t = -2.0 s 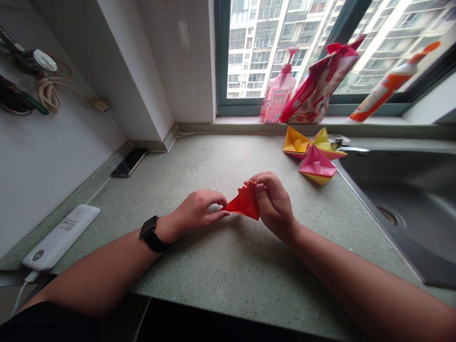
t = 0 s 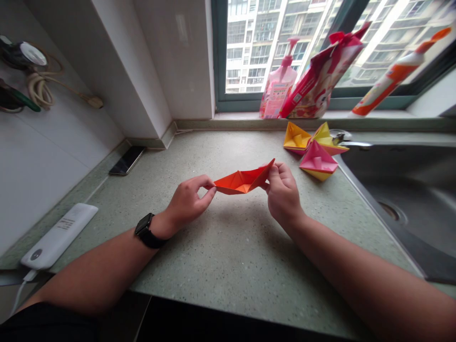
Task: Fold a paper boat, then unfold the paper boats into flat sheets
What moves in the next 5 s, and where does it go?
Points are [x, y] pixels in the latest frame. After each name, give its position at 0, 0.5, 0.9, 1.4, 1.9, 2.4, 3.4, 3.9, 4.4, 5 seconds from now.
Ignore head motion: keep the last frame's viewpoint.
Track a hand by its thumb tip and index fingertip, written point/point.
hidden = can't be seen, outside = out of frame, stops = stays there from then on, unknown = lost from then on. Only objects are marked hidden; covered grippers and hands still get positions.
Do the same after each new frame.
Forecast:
orange paper boat: [244, 181] [239, 185] [232, 188] [234, 187] [235, 182] [241, 186] [232, 194] [233, 194] [238, 189] [236, 187]
left hand: [213, 189]/[214, 192] [221, 196]/[220, 187] [221, 201]/[217, 192] [220, 196]/[219, 197] [215, 193]/[212, 200] [226, 210]/[229, 209] [220, 209]/[232, 178] [221, 207]/[234, 180] [219, 205]/[238, 182] [224, 208]/[231, 176]
right hand: [271, 164]/[265, 171] [264, 169]/[259, 176] [256, 182]/[253, 181] [251, 183]/[252, 180] [238, 189]/[242, 162] [237, 194]/[236, 172] [236, 201]/[230, 182] [235, 201]/[228, 184] [240, 195]/[233, 180] [234, 197]/[235, 170]

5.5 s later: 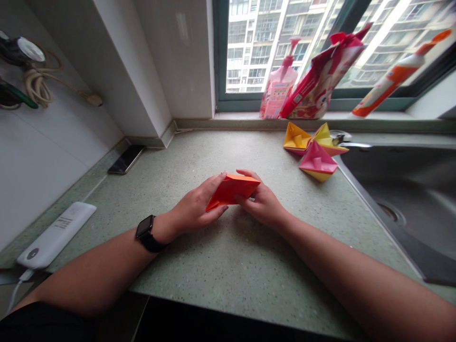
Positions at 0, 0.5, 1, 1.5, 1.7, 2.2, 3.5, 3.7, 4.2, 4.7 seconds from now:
left hand: [225, 209]/[230, 172] [224, 209]/[241, 188] [222, 202]/[228, 181] [222, 204]/[229, 178] [224, 207]/[231, 179] [225, 219]/[237, 183] [223, 212]/[241, 187] [221, 210]/[237, 179] [226, 206]/[225, 178] [223, 199]/[222, 200]
right hand: [236, 198]/[233, 173] [239, 196]/[233, 181] [233, 202]/[233, 173] [234, 208]/[228, 175] [233, 201]/[231, 174] [235, 198]/[231, 184] [239, 194]/[233, 187] [240, 191]/[234, 186] [236, 192]/[231, 187] [232, 202]/[225, 197]

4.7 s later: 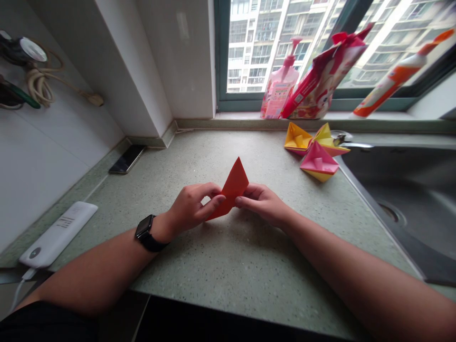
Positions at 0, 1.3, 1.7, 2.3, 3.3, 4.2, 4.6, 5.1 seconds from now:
orange paper boat: [232, 188] [223, 216] [223, 218] [226, 216] stops
left hand: [224, 199]/[224, 200] [223, 199]/[213, 210] [223, 206]/[228, 201] [226, 210]/[232, 195] [225, 207]/[228, 195] [228, 208]/[235, 195] [234, 229]/[235, 190] [233, 232]/[238, 184]
right hand: [233, 202]/[226, 197] [227, 211]/[223, 199] [230, 206]/[223, 194] [235, 195]/[227, 188] [245, 210]/[236, 198] [218, 268]/[207, 258] [239, 183]/[232, 182] [235, 187]/[233, 179]

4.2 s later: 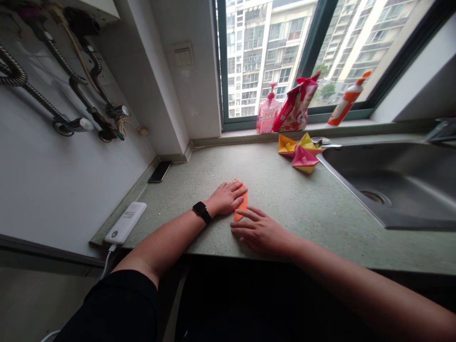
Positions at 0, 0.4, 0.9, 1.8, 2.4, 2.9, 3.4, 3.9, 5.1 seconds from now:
orange paper boat: [241, 202] [240, 203] [241, 201] [248, 178] [246, 182] stops
left hand: [242, 199]/[246, 190] [250, 213]/[246, 186] [249, 214]/[248, 178] [239, 191]/[240, 187] [238, 194]/[238, 190] [238, 192]/[235, 191] stops
right hand: [242, 234]/[233, 230] [248, 180]/[243, 180] [246, 182]/[243, 178] [260, 166]/[259, 161] [258, 176]/[253, 169] [250, 184]/[249, 182] [258, 175]/[258, 172] [260, 174]/[259, 173] [250, 182]/[247, 179]

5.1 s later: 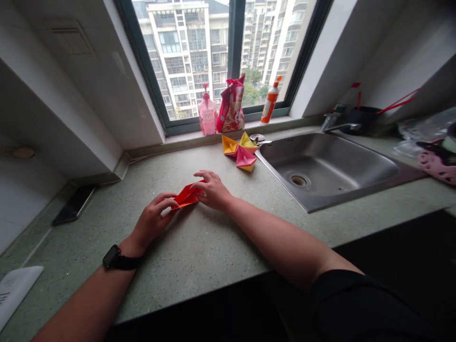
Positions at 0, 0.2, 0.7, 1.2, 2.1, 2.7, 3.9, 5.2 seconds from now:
orange paper boat: [187, 197] [186, 192] [261, 128] [267, 143] [264, 151] [258, 153] stops
left hand: [176, 209]/[178, 209] [174, 205]/[170, 190] [204, 196]/[202, 183] [238, 172]/[238, 164] [238, 166]/[243, 164] stops
right hand: [196, 194]/[192, 191] [195, 187]/[193, 188] [266, 134]/[263, 137] [271, 144]/[269, 147] [263, 143]/[269, 151] [257, 147]/[265, 154] [255, 150]/[263, 157] [256, 151]/[263, 156]

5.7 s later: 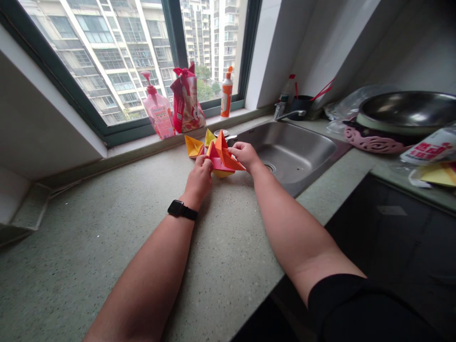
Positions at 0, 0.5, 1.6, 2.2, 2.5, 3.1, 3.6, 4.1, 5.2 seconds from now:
orange paper boat: [227, 155] [226, 155] [226, 155] [226, 156] [227, 156] [227, 157] [223, 159] [221, 162] [215, 161]
right hand: [225, 150]/[234, 154] [225, 150]/[235, 153] [227, 152]/[234, 155] [228, 151]/[234, 155] [226, 153]/[232, 155] [227, 152]/[234, 155] [225, 156]/[230, 158] [218, 157]/[222, 160] [232, 146]/[229, 153]

